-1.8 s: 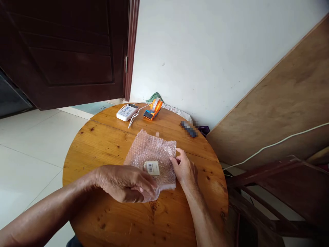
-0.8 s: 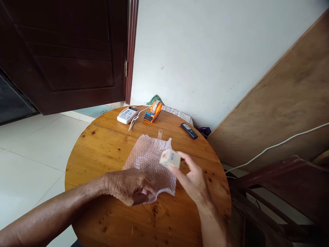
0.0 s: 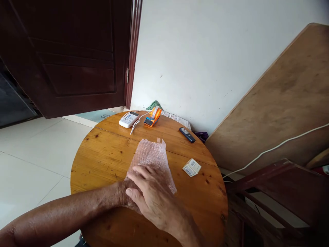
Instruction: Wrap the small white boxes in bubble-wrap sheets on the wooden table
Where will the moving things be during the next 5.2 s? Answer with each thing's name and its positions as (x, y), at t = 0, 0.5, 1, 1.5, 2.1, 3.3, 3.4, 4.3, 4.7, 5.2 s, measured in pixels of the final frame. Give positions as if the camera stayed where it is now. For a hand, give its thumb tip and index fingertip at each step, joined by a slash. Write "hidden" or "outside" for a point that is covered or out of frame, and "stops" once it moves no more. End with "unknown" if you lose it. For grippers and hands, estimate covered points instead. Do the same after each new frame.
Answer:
small white box: (192, 168) (192, 168) (192, 168) (192, 169) (166, 158) (154, 166) (154, 166) (155, 167) stops
pink bubble-wrap sheet: (152, 165) (152, 173) (153, 173) (150, 177) (150, 177) (150, 177) (150, 177) (150, 177) (154, 176) (160, 163)
left hand: (161, 199)/(166, 189) (157, 191)/(157, 168) (159, 204)/(166, 173) (160, 211)/(170, 181) (147, 179)/(149, 163) (141, 168)/(148, 160) (142, 167)/(150, 157) (151, 169)/(155, 158) (137, 200)/(138, 203) (147, 162)/(149, 162)
right hand: (129, 188)/(125, 179) (166, 172)/(163, 163) (170, 172)/(165, 166) (191, 171)/(194, 163) (164, 160)/(167, 154) (156, 175)/(156, 155) (157, 175)/(158, 154) (162, 173)/(159, 155) (167, 167)/(163, 157) (173, 165)/(165, 156)

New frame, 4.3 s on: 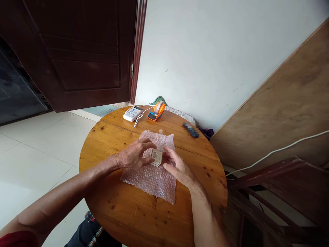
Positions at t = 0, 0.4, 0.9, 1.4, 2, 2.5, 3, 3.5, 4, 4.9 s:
small white box: (156, 158) (159, 158) (159, 158) (159, 157) (159, 158) hidden hidden hidden hidden (166, 161)
pink bubble-wrap sheet: (152, 169) (155, 166) (161, 154) (161, 152) (160, 152) (160, 147) (154, 148) (155, 148) (166, 149) (166, 154)
left hand: (153, 159)/(157, 149) (140, 187)/(140, 189) (150, 153)/(151, 154) (155, 153)/(151, 152) (154, 155)/(153, 151) (156, 154)/(157, 148) (138, 148)/(141, 145) (142, 155)/(139, 154) (153, 163)/(157, 160) (157, 160)/(160, 156)
right hand: (164, 164)/(161, 148) (168, 159)/(165, 150) (174, 156)/(167, 149) (166, 155)/(166, 159) (166, 156)/(167, 158) (158, 160)/(155, 157) (154, 161)/(150, 154) (152, 160)/(151, 155) (160, 163)/(157, 150) (174, 155)/(180, 149)

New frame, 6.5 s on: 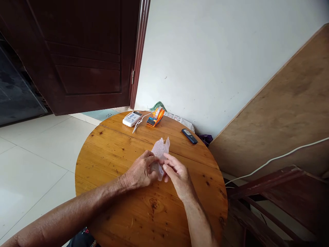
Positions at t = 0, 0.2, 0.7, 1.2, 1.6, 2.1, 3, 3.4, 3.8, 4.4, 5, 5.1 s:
pink bubble-wrap sheet: (160, 157) (160, 156) (159, 158) (160, 157) (159, 153) (159, 155) (160, 155) (159, 162) (158, 170) stops
left hand: (157, 171)/(162, 162) (157, 169)/(160, 158) (154, 168)/(159, 158) (155, 170)/(161, 153) (156, 170)/(165, 165) (156, 170)/(164, 166) (155, 169)/(162, 164) (156, 167)/(155, 149) (157, 168)/(154, 162) (152, 174)/(154, 165) (159, 176)/(161, 165) (159, 173)/(161, 164)
right hand: (163, 164)/(162, 153) (158, 170)/(159, 152) (165, 170)/(164, 151) (168, 159)/(165, 147) (162, 156)/(158, 148) (161, 147)/(163, 147) (160, 147)/(161, 147) (161, 162)/(163, 165) (162, 174)/(159, 172) (163, 176)/(160, 171) (163, 163)/(160, 164) (164, 163)/(160, 164)

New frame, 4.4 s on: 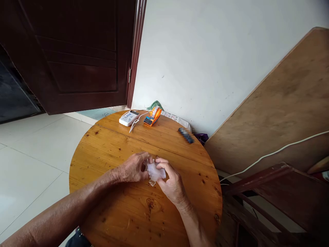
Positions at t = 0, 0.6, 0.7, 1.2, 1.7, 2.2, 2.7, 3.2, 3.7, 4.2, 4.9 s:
pink bubble-wrap sheet: (156, 172) (155, 171) (155, 170) (154, 169) (154, 168) (151, 168) (150, 168) (153, 167) stops
left hand: (149, 173)/(151, 165) (156, 176)/(158, 165) (156, 173)/(157, 163) (155, 168)/(155, 156) (155, 166)/(153, 154) (155, 163)/(152, 154) (154, 159)/(151, 150) (152, 170)/(153, 162) (152, 169)/(151, 163) (153, 169)/(153, 160) (153, 170)/(153, 164)
right hand: (160, 175)/(156, 170) (160, 163)/(157, 164) (161, 163)/(157, 163) (160, 162)/(157, 162) (158, 151)/(156, 159) (154, 152)/(152, 158) (155, 155)/(152, 158) (157, 155)/(153, 158) (157, 158)/(153, 160) (158, 163)/(152, 163) (157, 167)/(152, 170)

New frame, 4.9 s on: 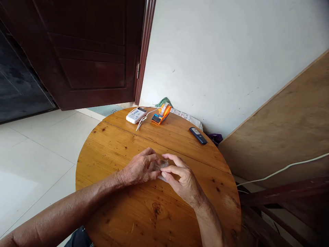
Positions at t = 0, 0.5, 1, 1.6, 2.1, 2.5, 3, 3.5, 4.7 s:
left hand: (160, 173)/(160, 166) (160, 172)/(160, 166) (162, 173)/(160, 167) (160, 172)/(159, 167) (160, 172)/(159, 167) (159, 172)/(160, 166) (158, 172)/(160, 162) (156, 172)/(160, 155) (162, 183)/(165, 150)
right hand: (165, 171)/(159, 173) (173, 162)/(169, 163) (179, 159)/(175, 159) (174, 163)/(168, 164) (174, 162)/(170, 166) (168, 165)/(162, 165) (172, 169)/(167, 163) (165, 166)/(162, 167) (172, 155)/(169, 162)

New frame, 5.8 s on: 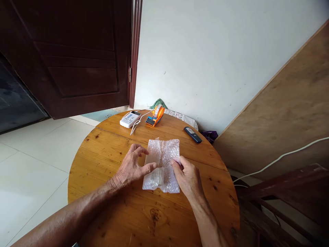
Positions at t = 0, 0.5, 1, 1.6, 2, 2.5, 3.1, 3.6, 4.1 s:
small white box: (157, 177) (159, 172) (157, 168) (157, 168) (157, 168) (179, 164) (202, 177) stops
pink bubble-wrap sheet: (163, 165) (163, 160) (162, 161) (155, 179) (156, 178) (158, 172) (155, 170) (156, 173) (156, 173)
left hand: (156, 164)/(149, 156) (140, 157)/(140, 158) (147, 159)/(146, 149) (145, 174)/(143, 181) (148, 171)/(155, 152) (161, 202)/(162, 162) (161, 207)/(163, 171) (161, 206)/(164, 169) (153, 177)/(149, 156)
right hand: (172, 160)/(173, 168) (177, 157)/(178, 160) (180, 158)/(182, 151) (165, 174)/(167, 186) (164, 173)/(164, 161) (180, 169)/(177, 158) (186, 171)/(181, 158) (165, 169)/(163, 160) (167, 173)/(166, 160)

